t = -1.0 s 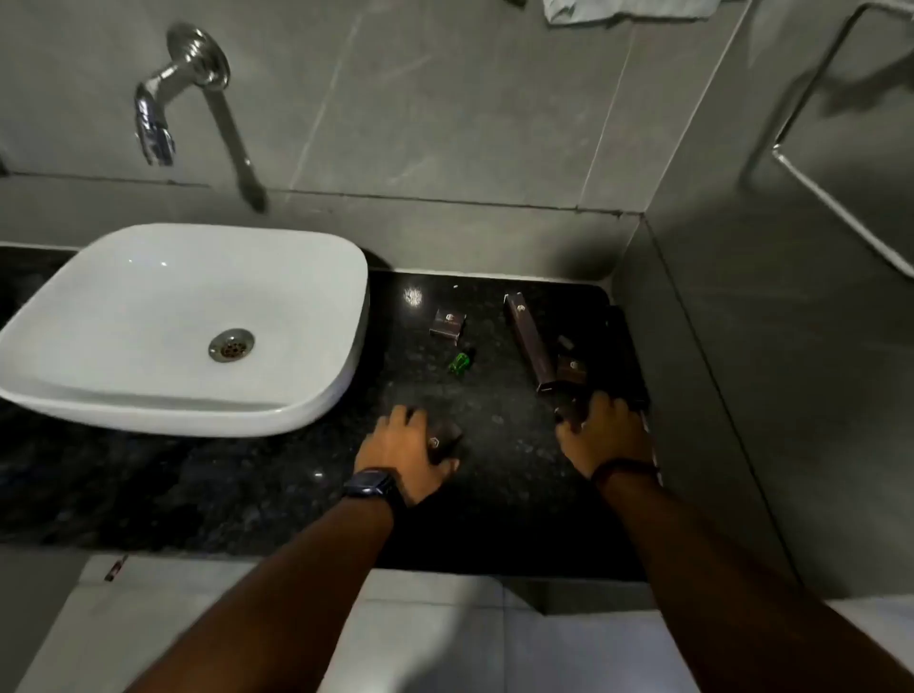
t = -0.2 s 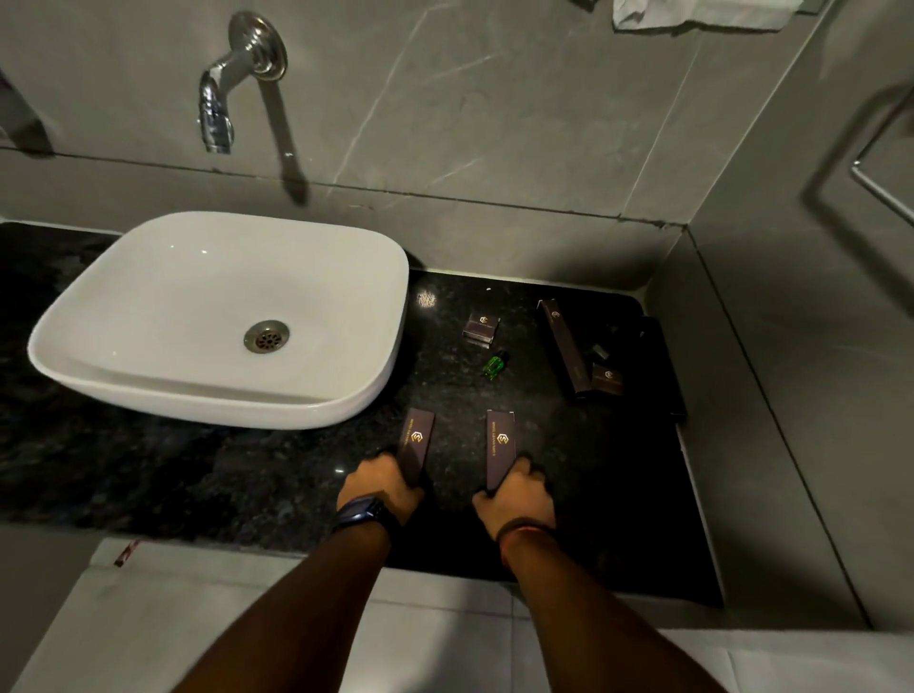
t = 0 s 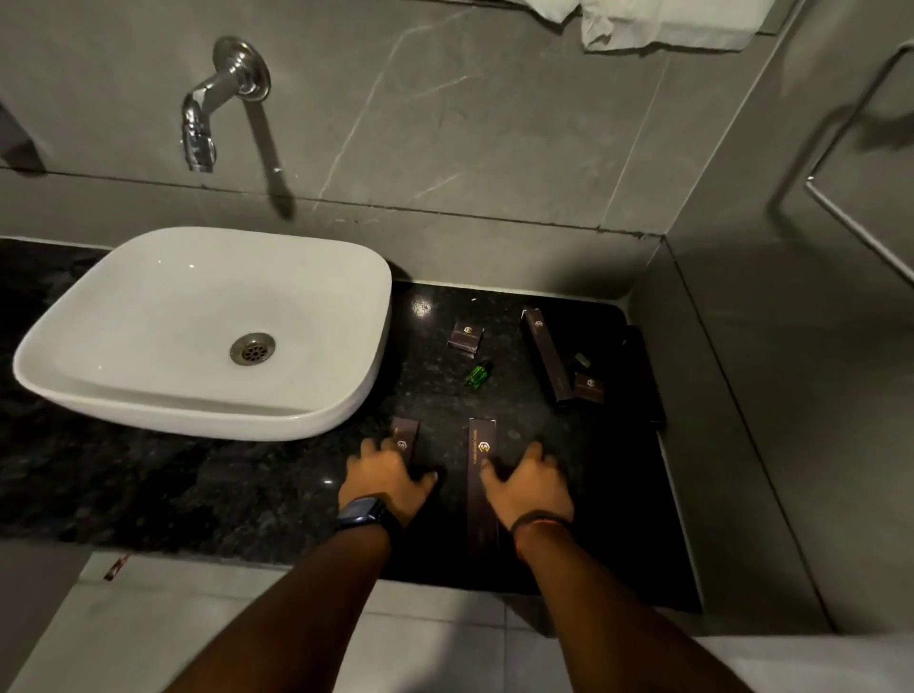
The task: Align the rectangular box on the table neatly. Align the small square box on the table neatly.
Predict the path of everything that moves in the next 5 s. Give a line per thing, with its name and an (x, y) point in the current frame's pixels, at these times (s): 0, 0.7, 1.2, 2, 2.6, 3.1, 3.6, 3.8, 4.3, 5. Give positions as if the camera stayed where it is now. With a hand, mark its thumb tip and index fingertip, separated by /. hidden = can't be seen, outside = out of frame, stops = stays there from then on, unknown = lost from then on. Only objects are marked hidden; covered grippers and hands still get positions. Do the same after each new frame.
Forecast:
long brown rectangular box: (403, 447) (371, 497) (371, 497) (371, 497) (371, 497) (371, 497) (371, 497) (371, 497) hidden hidden
long brown rectangular box: (546, 354) (542, 328) (545, 330) (566, 480) stops
long brown rectangular box: (643, 376) (630, 338) (644, 334) (615, 463) (618, 488) stops
small brown square box: (588, 389) (588, 389) (588, 389) (588, 389) (588, 389) (588, 389) (588, 389) (588, 389) (588, 389) (480, 371)
small green bottle: (477, 376) (477, 376) (477, 376) (477, 376) (497, 354) (515, 336) (578, 367) (578, 374) hidden hidden
small dark bottle: (583, 360) (583, 360) (583, 360) (583, 360) (577, 358) (555, 323) (602, 371) (598, 377) hidden hidden
left hand: (438, 472)/(391, 450) (565, 343)/(528, 330) (564, 357)/(540, 349) (577, 450)/(547, 438) (481, 361)/(473, 355) (516, 351)/(512, 342) (572, 362)/(569, 364) (578, 372)/(574, 369) (480, 317)/(476, 294) (462, 353)/(457, 339)
right hand: (487, 463)/(532, 453) (629, 369)/(641, 358) (631, 358)/(654, 352) (603, 462)/(641, 456) (572, 366)/(582, 357) (553, 332)/(558, 325) (603, 375)/(597, 378) (598, 379)/(595, 379) (539, 342)/(548, 313) (479, 379)/(478, 355)

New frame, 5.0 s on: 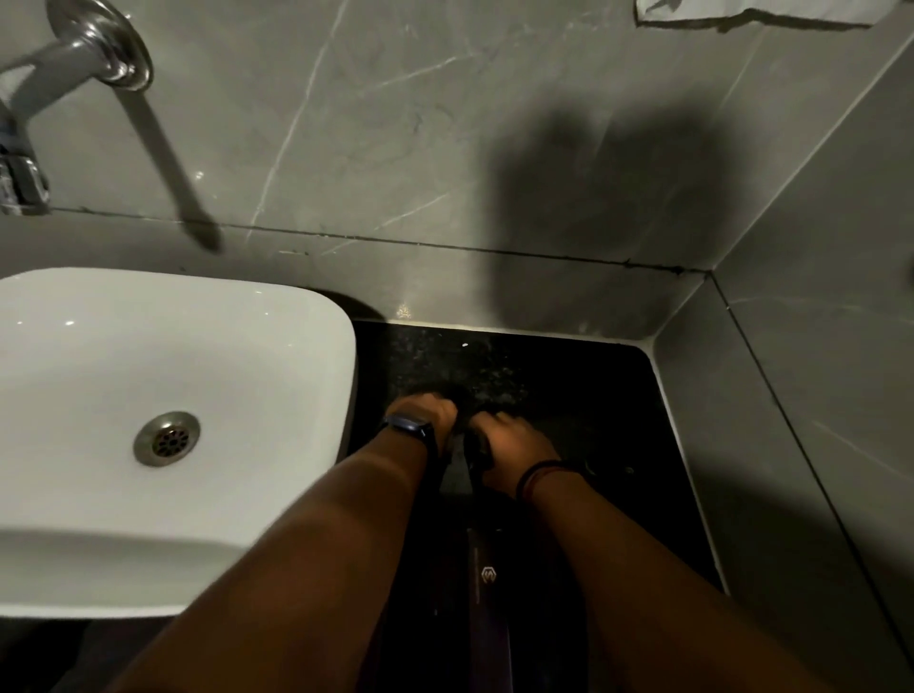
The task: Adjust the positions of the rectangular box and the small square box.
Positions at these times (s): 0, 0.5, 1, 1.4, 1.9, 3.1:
long brown rectangular box: hidden hidden (375, 531) (398, 522) (383, 551) (383, 551)
long brown rectangular box: (490, 622) (490, 622) (490, 612) (497, 589) (498, 592) hidden
long brown rectangular box: (670, 631) (670, 631) (670, 631) (670, 631) (657, 582) (652, 618)
small dark bottle: hidden hidden (637, 489) (637, 489) hidden (649, 470)
left hand: (454, 432)/(447, 407) (432, 455)/(426, 410) (411, 669)/(348, 624) (412, 650)/(369, 613) (597, 646)/(546, 601) (608, 481)/(594, 442)
right hand: (478, 471)/(475, 431) (467, 475)/(480, 428) (458, 663)/(508, 586) (473, 637)/(511, 574) (644, 604)/(690, 581) (627, 490)/(652, 454)

